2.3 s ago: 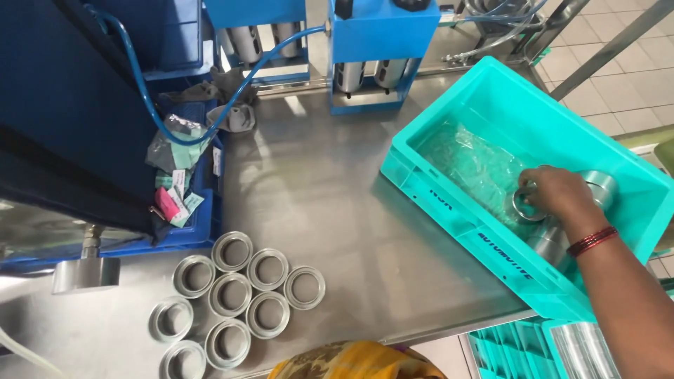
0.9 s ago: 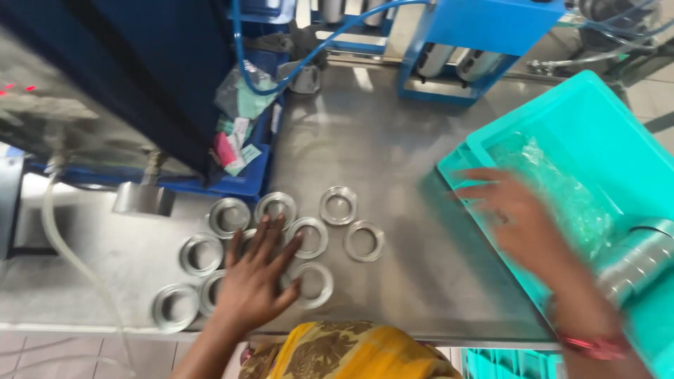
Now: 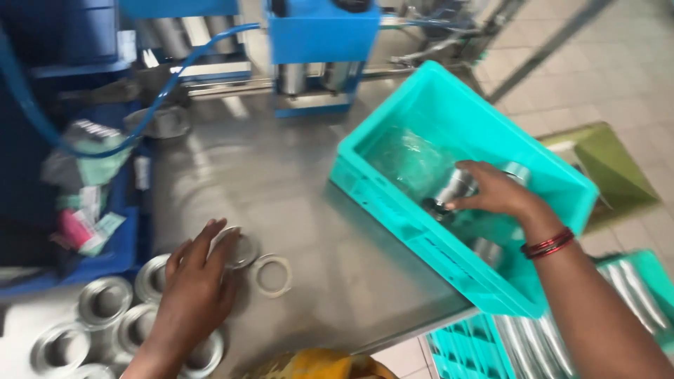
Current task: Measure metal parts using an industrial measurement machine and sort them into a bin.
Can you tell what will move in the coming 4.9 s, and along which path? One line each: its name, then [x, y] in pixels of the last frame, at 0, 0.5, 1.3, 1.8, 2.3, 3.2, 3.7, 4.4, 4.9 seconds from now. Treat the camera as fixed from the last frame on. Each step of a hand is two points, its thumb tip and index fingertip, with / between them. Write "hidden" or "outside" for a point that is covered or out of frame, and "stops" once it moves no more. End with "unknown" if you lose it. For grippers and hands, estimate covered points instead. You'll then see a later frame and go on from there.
machined steel ring: [237, 248] [237, 248] [237, 248] [241, 237] [260, 222] [247, 243] stops
machined steel ring: [272, 276] [272, 276] [272, 276] [272, 276] [272, 276] hidden hidden [224, 332] [224, 332]
machined steel ring: [455, 187] [461, 194] [354, 229] [327, 224] stops
machined steel ring: [465, 181] [468, 184] [353, 222] [339, 207] [352, 267] hidden hidden [307, 300] [307, 300]
left hand: [230, 277]/[236, 234] [207, 290]/[205, 256] [215, 208]/[169, 187] [215, 236]/[219, 215] [250, 203]/[252, 215] outside outside outside outside
right hand: [457, 210]/[463, 162] [458, 190]/[447, 171] [348, 259]/[335, 231] [332, 233]/[327, 203] [353, 254]/[348, 243] unknown

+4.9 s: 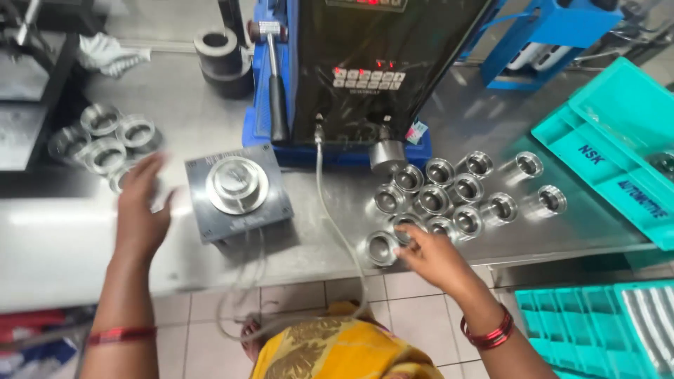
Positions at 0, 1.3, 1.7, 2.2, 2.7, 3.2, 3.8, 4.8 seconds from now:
machined steel ring: [381, 248] [401, 174] [397, 172] [351, 201] [181, 172] [210, 169] stops
machined steel ring: [408, 227] [408, 227] [408, 227] [408, 227] [408, 227] [408, 227] [406, 187] [396, 176]
machined steel ring: [235, 179] hidden [150, 219] [112, 218] [100, 218] stops
right hand: [396, 249]/[392, 231] [412, 168]/[408, 173] [407, 169]/[417, 172] [350, 190]/[366, 177] [192, 198]/[216, 141] [383, 237]/[405, 221] [372, 196]/[401, 177] [362, 172]/[405, 164]

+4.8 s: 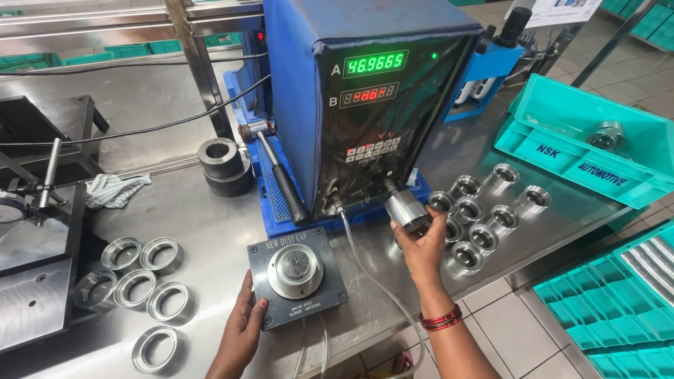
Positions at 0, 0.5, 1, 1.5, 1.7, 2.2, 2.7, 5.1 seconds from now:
machined steel ring: [295, 264] [295, 264] [295, 264] [295, 264] [288, 266] [264, 272] [202, 291] [151, 344]
machined steel ring: [413, 218] [413, 220] [412, 218] [413, 218] [403, 217] [421, 233] [299, 257] [293, 264]
machined steel ring: [402, 239] [402, 239] [402, 239] [402, 239] [402, 239] [402, 239] [402, 239] [409, 214]
left hand: [263, 300]/[250, 273] [263, 301]/[250, 273] [264, 302]/[251, 274] [314, 294]/[262, 251] [301, 284]/[257, 234] [304, 284]/[263, 229] [249, 292]/[200, 254] [215, 378]/[222, 363]
right hand: [393, 225]/[426, 207] [392, 229]/[426, 210] [403, 218]/[430, 205] [420, 220]/[415, 216] [425, 215]/[421, 210] [412, 225]/[414, 223] [284, 284]/[286, 228] [396, 218]/[405, 212]

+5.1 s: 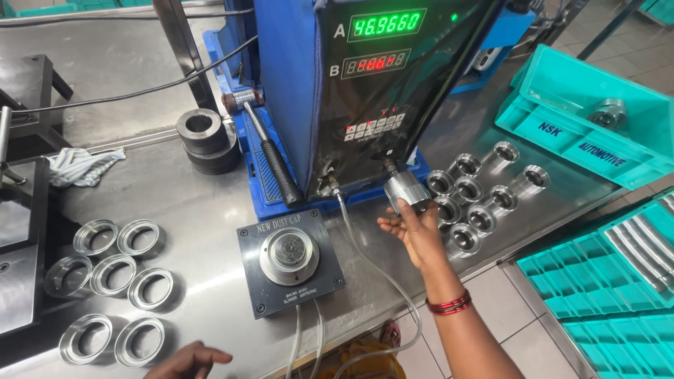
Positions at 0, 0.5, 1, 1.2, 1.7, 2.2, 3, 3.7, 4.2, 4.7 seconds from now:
machined steel ring: [290, 249] [290, 249] [290, 249] [290, 249] [294, 247] [287, 249] [209, 310] [210, 252] [204, 243] [204, 243]
machined steel ring: [411, 198] [410, 202] [410, 200] [405, 200] [408, 197] [410, 207] [286, 241] stops
machined steel ring: [405, 205] [405, 205] [405, 205] [405, 205] [405, 205] [405, 205] [405, 205] [412, 239] [411, 203] [405, 196]
left hand: [209, 368]/[216, 350] [209, 365]/[217, 354] [216, 359]/[227, 343] [241, 362]/[245, 334] [322, 273]/[270, 220] [280, 268]/[245, 220] [233, 328]/[197, 283] [208, 284]/[215, 256] [199, 300]/[210, 277] [204, 296]/[211, 278]
right hand: [398, 202]/[406, 196] [398, 204]/[420, 190] [402, 198]/[418, 186] [420, 194]/[406, 196] [420, 199]/[410, 202] [407, 209]/[411, 200] [285, 270]/[287, 218] [400, 251]/[423, 221] [389, 208]/[426, 189] [421, 192]/[403, 196]

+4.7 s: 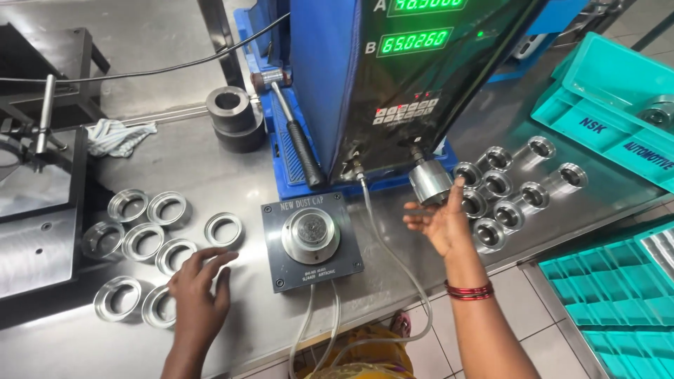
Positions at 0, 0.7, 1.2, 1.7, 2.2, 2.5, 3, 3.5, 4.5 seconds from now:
machined steel ring: [311, 228] [311, 228] [315, 231] [226, 239] [229, 258] [221, 247] [222, 238] stops
machined steel ring: [433, 189] [433, 191] [443, 218] [312, 228] [310, 229] [310, 229] [310, 229] [310, 229] [317, 224]
machined steel ring: [472, 203] [472, 203] [472, 203] [472, 203] [470, 200] [437, 233] [432, 206] [442, 193] [438, 186]
left hand: [225, 272]/[233, 256] [266, 258]/[257, 236] [335, 255]/[294, 199] [266, 250]/[216, 205] [258, 281]/[229, 241] [247, 250]/[233, 221] [235, 263]/[230, 242] [235, 261]/[233, 244] [329, 247]/[300, 193]
right hand: [452, 187]/[431, 189] [420, 201]/[452, 173] [441, 212]/[448, 202] [300, 260]/[309, 196] [444, 222]/[460, 199] [433, 241]/[450, 219] [419, 213]/[452, 201] [425, 199]/[463, 186] [464, 185]/[446, 192]

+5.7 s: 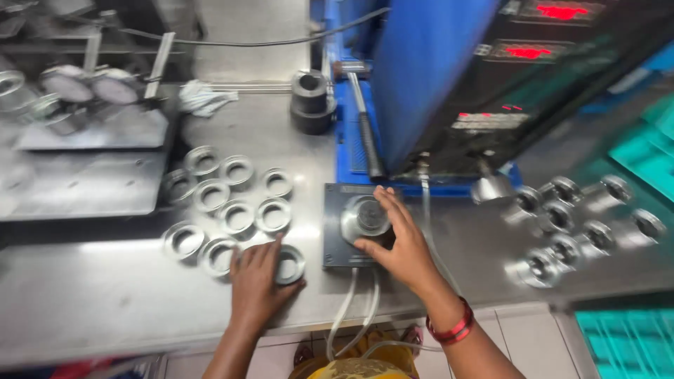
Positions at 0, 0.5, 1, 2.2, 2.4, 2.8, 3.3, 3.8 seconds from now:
machined steel ring: [286, 264] [267, 224] [258, 204] stops
machined steel ring: [368, 216] [367, 218] [367, 218] [367, 218] [364, 224] [294, 208] [267, 247] [269, 229]
machined steel ring: [540, 266] [524, 262] [488, 207] [491, 213] [487, 242] [370, 216] [351, 218] [346, 222]
left hand: [296, 285]/[271, 236] [296, 252]/[283, 186] [286, 237]/[246, 183] [345, 226]/[332, 177] [375, 252]/[365, 187] [324, 236]/[295, 180] [286, 269]/[273, 222] [298, 241]/[274, 193]
right hand: [359, 242]/[379, 195] [501, 264]/[545, 250] [463, 211]/[510, 201] [495, 212]/[491, 207] [497, 229]/[484, 223] [355, 241]/[376, 181] [346, 240]/[366, 190] [531, 250]/[576, 251]

